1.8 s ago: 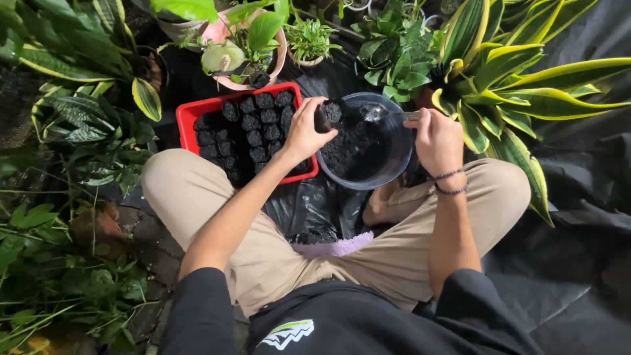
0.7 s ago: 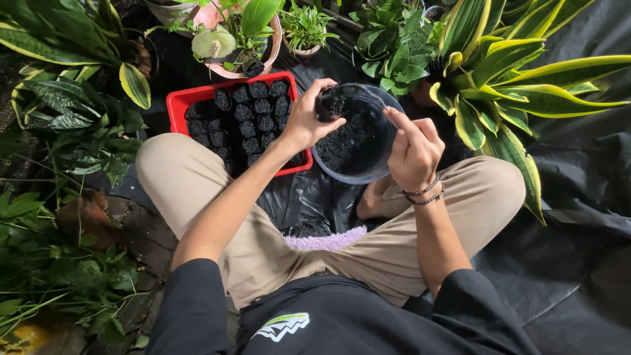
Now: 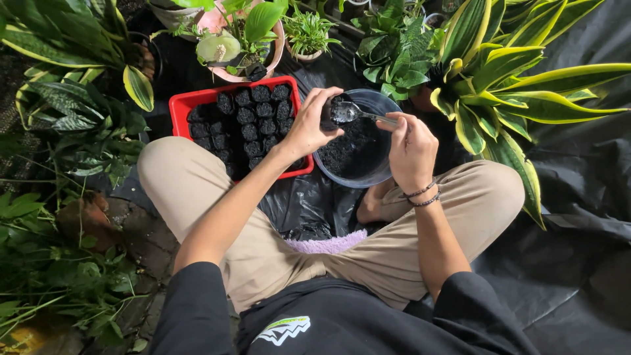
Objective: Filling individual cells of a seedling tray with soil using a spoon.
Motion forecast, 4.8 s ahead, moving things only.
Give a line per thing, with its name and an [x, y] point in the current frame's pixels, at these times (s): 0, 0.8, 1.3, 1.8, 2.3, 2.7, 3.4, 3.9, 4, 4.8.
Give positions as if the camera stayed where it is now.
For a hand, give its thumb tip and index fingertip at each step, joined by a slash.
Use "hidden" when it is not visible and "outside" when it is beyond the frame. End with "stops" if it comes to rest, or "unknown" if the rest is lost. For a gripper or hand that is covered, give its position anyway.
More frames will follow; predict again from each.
metal spoon: [363, 114] [358, 120] [356, 118] [363, 112] [364, 110] [361, 113] [362, 148] hidden hidden hidden
soil-filled black seedling bag: [334, 113] [333, 118] [331, 118] [332, 115] [334, 115] [332, 116] [328, 106] [329, 109] [328, 108] [322, 101]
left hand: [342, 134]/[342, 91] [340, 134]/[341, 100] [339, 137]/[341, 100] [336, 136]/[338, 97] [340, 135]/[337, 97] [340, 135]/[336, 100] [341, 124]/[329, 90] [344, 126]/[335, 93] [345, 127]/[335, 92] [338, 121]/[324, 87]
right hand: [403, 118]/[388, 114] [397, 120]/[383, 119] [397, 117]/[381, 117] [400, 116]/[385, 113] [397, 118]/[384, 112] [396, 117]/[381, 114] [367, 156]/[370, 158] [363, 148]/[363, 152] [362, 148]/[362, 151] [345, 153]/[350, 154]

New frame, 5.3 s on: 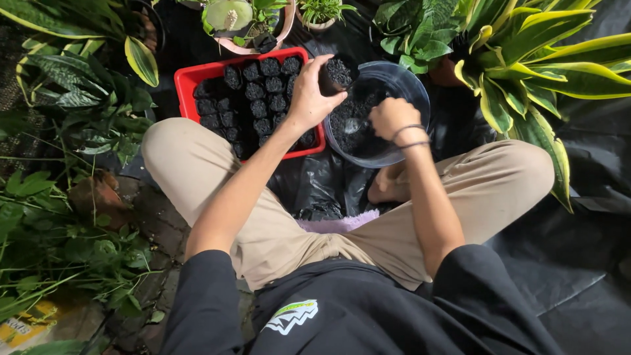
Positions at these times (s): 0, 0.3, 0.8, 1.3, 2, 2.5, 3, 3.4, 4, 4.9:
metal spoon: [363, 123] [396, 95] [386, 78] [380, 71] [374, 89] [374, 96] [372, 83] [379, 80] [379, 89] [386, 82]
soil-filled black seedling bag: [337, 75] [342, 85] [342, 86] [340, 84] [342, 93] [344, 97] [340, 87] [339, 92] [342, 96] [341, 100]
left hand: [343, 95]/[332, 58] [344, 104]/[339, 67] [350, 106]/[342, 66] [349, 102]/[342, 63] [345, 114]/[349, 69] [348, 121]/[354, 69] [359, 112]/[343, 63] [350, 113]/[346, 64] [343, 112]/[353, 68] [353, 121]/[349, 79]
right hand: [376, 111]/[382, 129] [429, 94]/[419, 107] [411, 98]/[408, 94] [410, 106]/[402, 94] [416, 98]/[406, 91] [418, 98]/[407, 94] [396, 117]/[386, 103] [415, 112]/[406, 100] [421, 104]/[406, 94] [442, 95]/[418, 86]

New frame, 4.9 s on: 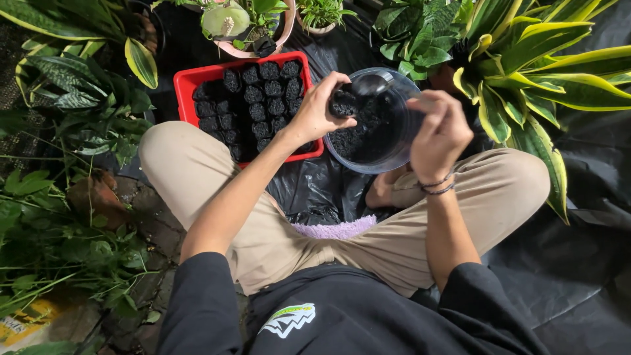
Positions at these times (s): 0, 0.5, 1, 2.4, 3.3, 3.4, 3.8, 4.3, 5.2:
metal spoon: [388, 88] [368, 156] [362, 153] [355, 140] [357, 138] [355, 138] [361, 137] [346, 128] [325, 129]
soil-filled black seedling bag: [343, 104] [344, 98] [340, 98] [221, 102] [226, 99] [226, 99] [227, 100] [229, 97] hidden
left hand: [355, 125]/[352, 83] [350, 117]/[349, 77] [348, 118]/[344, 79] [224, 117]/[214, 94] [231, 109]/[210, 86] [230, 107]/[211, 85] [228, 107]/[210, 81] [228, 106]/[208, 74] [261, 79]/[253, 75]
right hand: [444, 102]/[420, 93] [376, 154]/[381, 157] [374, 152]/[380, 157] [371, 141]/[376, 145] [372, 138]/[378, 142] [371, 138]/[376, 141] [375, 137]/[384, 145] [361, 129]/[369, 131] [331, 134]/[328, 133]

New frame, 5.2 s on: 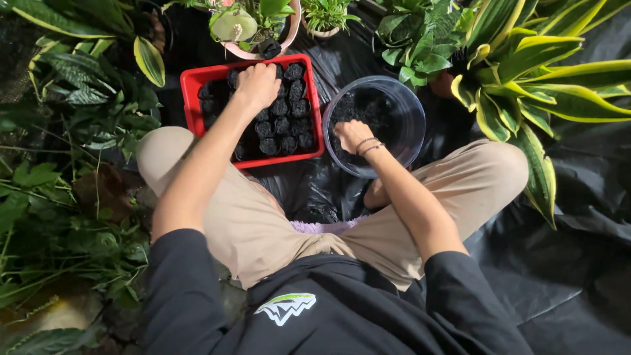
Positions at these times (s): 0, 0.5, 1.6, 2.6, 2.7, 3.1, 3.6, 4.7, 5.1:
empty black seedling bag: hidden hidden hidden [364, 76] [363, 81] [360, 89] [356, 86] [352, 103] [356, 101]
left hand: [276, 80]/[268, 75] [258, 81]/[253, 85] [250, 40]/[246, 31] [350, 93]/[358, 81] [352, 99]/[360, 89] [357, 106]/[360, 98] [350, 106]/[353, 99] [348, 91]/[352, 90] [347, 88]/[351, 91]
right hand: [341, 136]/[339, 135] [344, 136]/[343, 137] [348, 120]/[361, 118] [360, 93]/[373, 85] [361, 96]/[376, 89] [371, 108]/[376, 96] [362, 112]/[367, 98] [360, 104]/[363, 110] [355, 107]/[359, 108]

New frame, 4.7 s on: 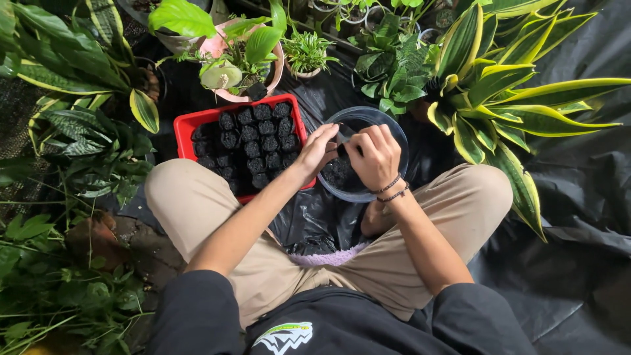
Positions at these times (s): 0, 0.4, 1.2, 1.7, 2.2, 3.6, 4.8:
left hand: [337, 125]/[341, 124] [336, 123]/[340, 125] [337, 124]/[343, 119] [326, 114]/[339, 105] [326, 114]/[337, 105] [321, 108]/[331, 98] [313, 113]/[315, 121]
right hand: [349, 137]/[352, 142] [345, 139]/[349, 140] [354, 150]/[351, 147] [349, 140]/[346, 140] [347, 139]/[341, 142] [342, 143]/[333, 136] [345, 143]/[330, 134]

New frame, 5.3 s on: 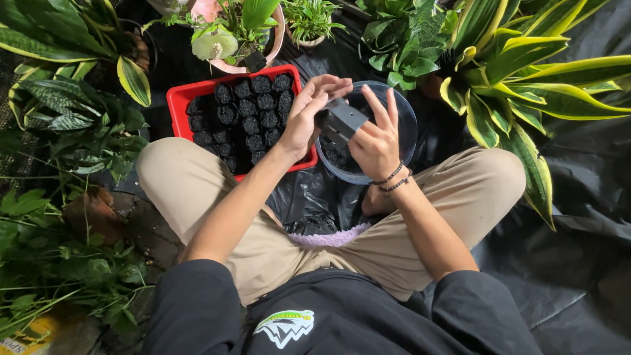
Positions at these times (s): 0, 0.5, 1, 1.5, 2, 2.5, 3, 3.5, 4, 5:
left hand: [326, 93]/[337, 79] [335, 94]/[346, 85] [327, 90]/[341, 81] [332, 92]/[351, 85] [330, 95]/[349, 83] [325, 100]/[342, 78] [329, 94]/[340, 78] [333, 97]/[350, 87] [328, 96]/[349, 90] [326, 92]/[342, 87]

